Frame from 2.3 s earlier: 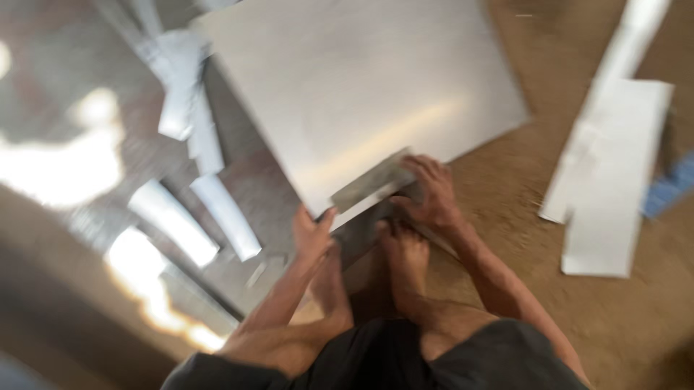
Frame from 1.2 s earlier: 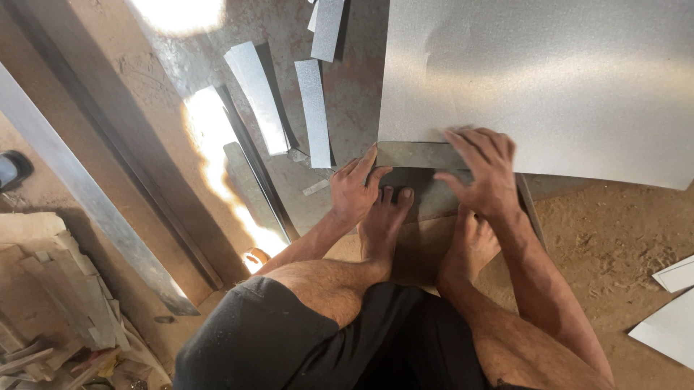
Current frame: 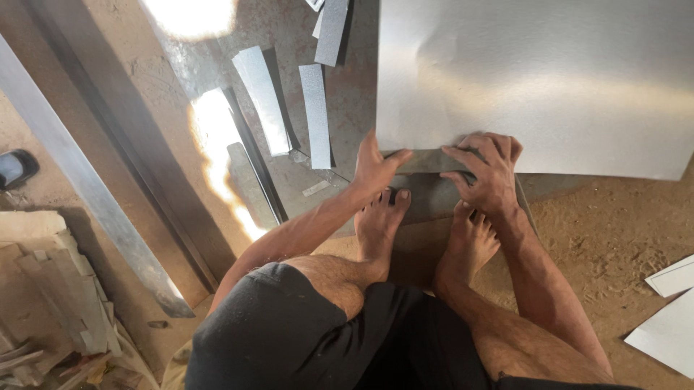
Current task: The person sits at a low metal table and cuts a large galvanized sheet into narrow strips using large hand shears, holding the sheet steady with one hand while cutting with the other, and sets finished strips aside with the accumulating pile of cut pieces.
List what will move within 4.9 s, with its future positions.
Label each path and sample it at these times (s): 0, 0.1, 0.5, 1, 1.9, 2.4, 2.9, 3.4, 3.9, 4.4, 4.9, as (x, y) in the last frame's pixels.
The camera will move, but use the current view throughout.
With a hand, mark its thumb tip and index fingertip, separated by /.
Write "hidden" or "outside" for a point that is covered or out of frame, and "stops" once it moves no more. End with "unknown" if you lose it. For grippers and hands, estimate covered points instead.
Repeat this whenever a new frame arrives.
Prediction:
large galvanized sheet: (537, 81) (530, 78) (514, 79) (515, 74) (503, 84) (505, 77) (511, 78) (519, 86) (522, 82) (508, 72) (531, 77)
dull olive metal template strip: (428, 161) (424, 166) (440, 155) (447, 129) (427, 134) (431, 132) (427, 132) (429, 157) (421, 76) (427, 68) (424, 77)
large hand shears: (525, 206) (525, 206) (494, 188) (478, 167) (494, 192) (487, 201) (464, 212) (484, 185) (502, 176) (508, 168) (509, 173)
left hand: (409, 153)/(393, 133) (406, 159)/(396, 138) (404, 153)/(392, 132) (408, 125)/(392, 97) (389, 131)/(373, 98) (393, 128)/(377, 97) (389, 129)/(374, 100) (392, 158)/(379, 129) (386, 76)/(342, 33) (400, 91)/(375, 72) (391, 93)/(379, 69)
right hand: (441, 176)/(445, 149) (444, 178)/(446, 151) (516, 257)/(540, 244) (509, 294)/(528, 284) (465, 216)/(473, 223) (462, 254)/(466, 253) (473, 340)/(480, 341) (485, 257)/(481, 257) (484, 210)/(480, 214) (481, 198)/(476, 204) (490, 205)/(481, 209)

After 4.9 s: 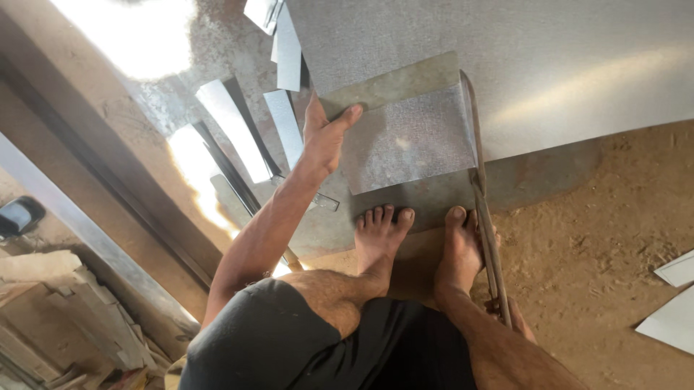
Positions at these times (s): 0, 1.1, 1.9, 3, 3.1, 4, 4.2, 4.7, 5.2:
large galvanized sheet: (499, 76) (480, 94) (480, 90) (484, 83) (483, 79) (494, 81) (493, 81) (492, 88) (511, 83)
dull olive metal template strip: (390, 87) (386, 110) (390, 117) (362, 54) (363, 53) (368, 58) (369, 58) (369, 82) (367, 97)
large hand shears: (479, 184) (467, 193) (469, 182) (468, 166) (471, 163) (473, 168) (473, 167) (467, 150) (453, 124)
left hand: (359, 108)/(345, 84) (354, 129)/(342, 100) (357, 143)/(344, 114) (328, 84)/(318, 67) (329, 83)/(317, 66) (340, 85)/(326, 62) (339, 87)/(327, 68) (341, 110)/(328, 89) (340, 124)/(329, 109)
right hand: (465, 214)/(463, 213) (483, 304)/(487, 292) (488, 303)/(492, 272) (488, 285)/(488, 275) (491, 284)/(489, 275) (489, 285)/(501, 304) (490, 289)/(489, 285) (494, 276)/(495, 280) (494, 256)/(502, 230)

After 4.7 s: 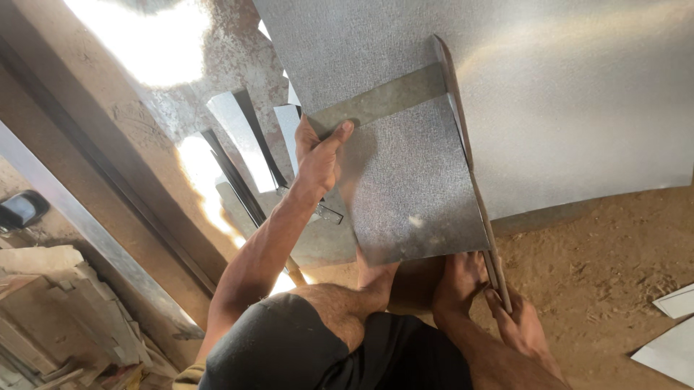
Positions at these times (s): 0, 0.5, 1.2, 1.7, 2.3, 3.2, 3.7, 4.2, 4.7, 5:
large galvanized sheet: (499, 108) (517, 105) (512, 100) (509, 102) (532, 93) (577, 67) (570, 33) outside hidden hidden
rectangular galvanized panel: hidden hidden hidden hidden hidden (372, 114) (334, 75) (419, 87) (563, 147) (555, 150)
dull olive metal template strip: (378, 101) (376, 115) (349, 36) (351, 38) (354, 46) (316, 22) (207, 23) (298, 44) (458, 166) (423, 170)
large hand shears: (471, 168) (458, 144) (460, 136) (462, 137) (461, 114) (455, 110) (408, 81) stops
left hand: (350, 126)/(337, 105) (348, 140)/(338, 124) (317, 67)/(306, 50) (321, 68)/(307, 48) (324, 75)/(307, 54) (288, 64)/(279, 49) (214, 85)/(223, 80) (292, 109)/(287, 101) (410, 223)/(410, 218) (414, 177)/(385, 135)
right hand: (491, 294)/(492, 298) (493, 276)/(502, 250) (492, 284)/(494, 272) (487, 284)/(492, 277) (495, 262)/(502, 238) (484, 251)/(505, 249) (471, 180)/(497, 135) outside (438, 231)/(459, 167) (424, 256)/(430, 184)

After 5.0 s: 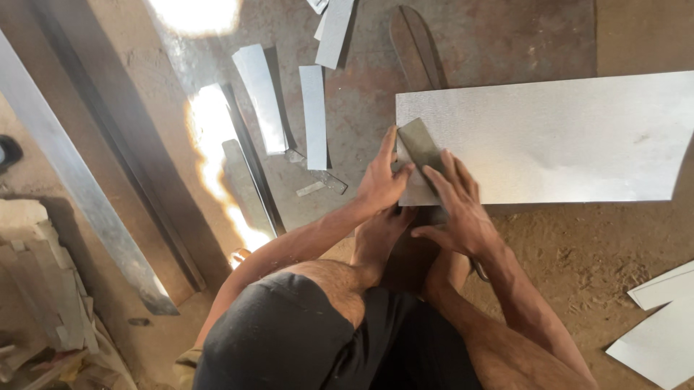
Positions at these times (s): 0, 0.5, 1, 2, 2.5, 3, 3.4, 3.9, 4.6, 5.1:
rectangular galvanized panel: (542, 143) (541, 143) (537, 142) (529, 129) (542, 75) (515, 76) (526, 78) (531, 83) (525, 90) (527, 88)
dull olive metal template strip: (423, 155) (412, 157) (416, 140) (411, 135) (431, 85) (433, 85) (428, 92) (432, 94) (425, 100) (427, 103)
large hand shears: (421, 70) (421, 70) (421, 70) (454, 200) (449, 158) (461, 176) (464, 177) (464, 186) (457, 170) (459, 169)
left hand: (412, 163)/(391, 122) (406, 156)/(386, 120) (407, 156)/(393, 106) (399, 155)/(386, 99) (421, 76)/(401, 41) (416, 56)/(418, 69) (416, 73)/(401, 54) (422, 84)/(402, 48) (418, 109)/(392, 53) (420, 121)/(396, 68)
right hand: (416, 237)/(429, 167) (421, 221)/(416, 181) (412, 209)/(416, 177) (458, 231)/(482, 212) (471, 261)/(494, 255) (452, 223)/(470, 230) (457, 263)/(469, 256) (476, 329)/(478, 318) (476, 311)/(483, 292) (472, 300)/(476, 303)

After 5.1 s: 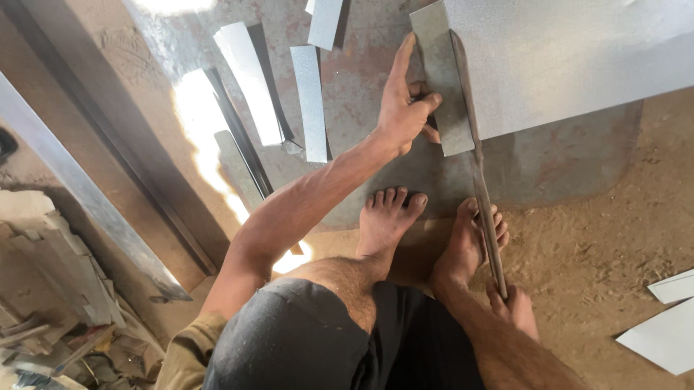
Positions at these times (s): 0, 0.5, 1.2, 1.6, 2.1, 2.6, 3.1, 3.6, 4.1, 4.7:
rectangular galvanized panel: (564, 60) (568, 66) (570, 73) (546, 87) (555, 82) (556, 80) (560, 37) (553, 17) (568, 50) (566, 54)
dull olive metal template strip: (441, 79) (431, 109) (319, 75) (386, 132) (412, 135) (415, 133) (425, 67) (433, 42) (443, 71) (434, 67)
large hand shears: (477, 157) (467, 149) (422, 241) (422, 241) (422, 241) (422, 241) (452, 144) (471, 182) (478, 169) (475, 158)
narrow galvanized strip: hidden hidden (293, 65) (305, 101) stops
left hand: (434, 100)/(406, 37) (422, 130)/(395, 67) (326, 115)/(296, 83) (405, 144)/(362, 102) (416, 150)/(375, 103) (415, 152)/(385, 104) (411, 55)/(395, 25) (415, 27)/(407, 25) (431, 53)/(418, 30) (426, 85)/(393, 17)
right hand: (484, 282)/(488, 283) (485, 269)/(502, 278) (519, 68)/outside (466, 68)/(471, 44) (438, 203)/(428, 164) (440, 199)/(435, 174) (523, 251)/(530, 244) (473, 217)/(490, 203) (514, 295)/(494, 294) (496, 287)/(499, 275)

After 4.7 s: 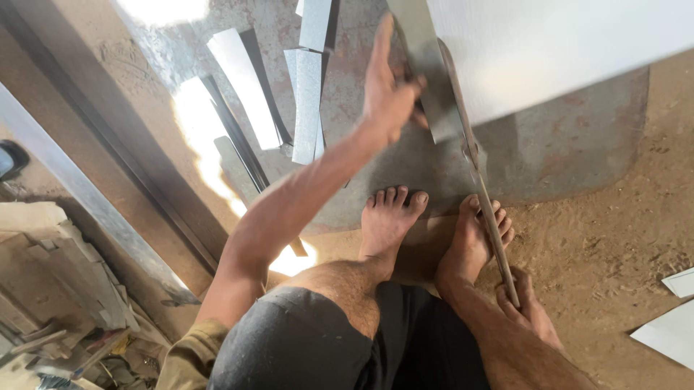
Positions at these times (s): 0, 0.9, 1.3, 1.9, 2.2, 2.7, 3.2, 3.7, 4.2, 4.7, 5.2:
rectangular galvanized panel: (564, 46) (573, 64) (555, 55) (547, 103) (535, 90) (538, 87) (535, 86) (535, 22) (550, 34) (550, 36) (568, 46)
dull olive metal template strip: (427, 65) (430, 120) (314, 95) (343, 126) (404, 138) (408, 134) (404, 126) (422, 50) (426, 63) stops
large hand shears: (473, 155) (468, 150) (450, 144) (450, 144) (450, 144) (450, 144) (471, 191) (454, 140) (484, 161) (478, 163) (474, 156)
left hand: (420, 83)/(384, 16) (422, 140)/(392, 85) (308, 125)/(295, 86) (362, 147)/(323, 106) (408, 149)/(372, 108) (407, 158)/(374, 112) (397, 145)/(366, 94) (399, 20)/(398, 38) (409, 40)/(395, 27) (415, 49)/(385, 5) (420, 79)/(382, 18)
right hand: (499, 285)/(503, 272) (495, 264)/(507, 273) (520, 170)/(553, 152) (500, 46)/(509, 33) (444, 139)/(456, 96) (436, 196)/(427, 174) (477, 197)/(492, 177) (490, 272)/(514, 269) (503, 296)/(505, 288) (501, 293)/(504, 282) (501, 287)/(505, 273)

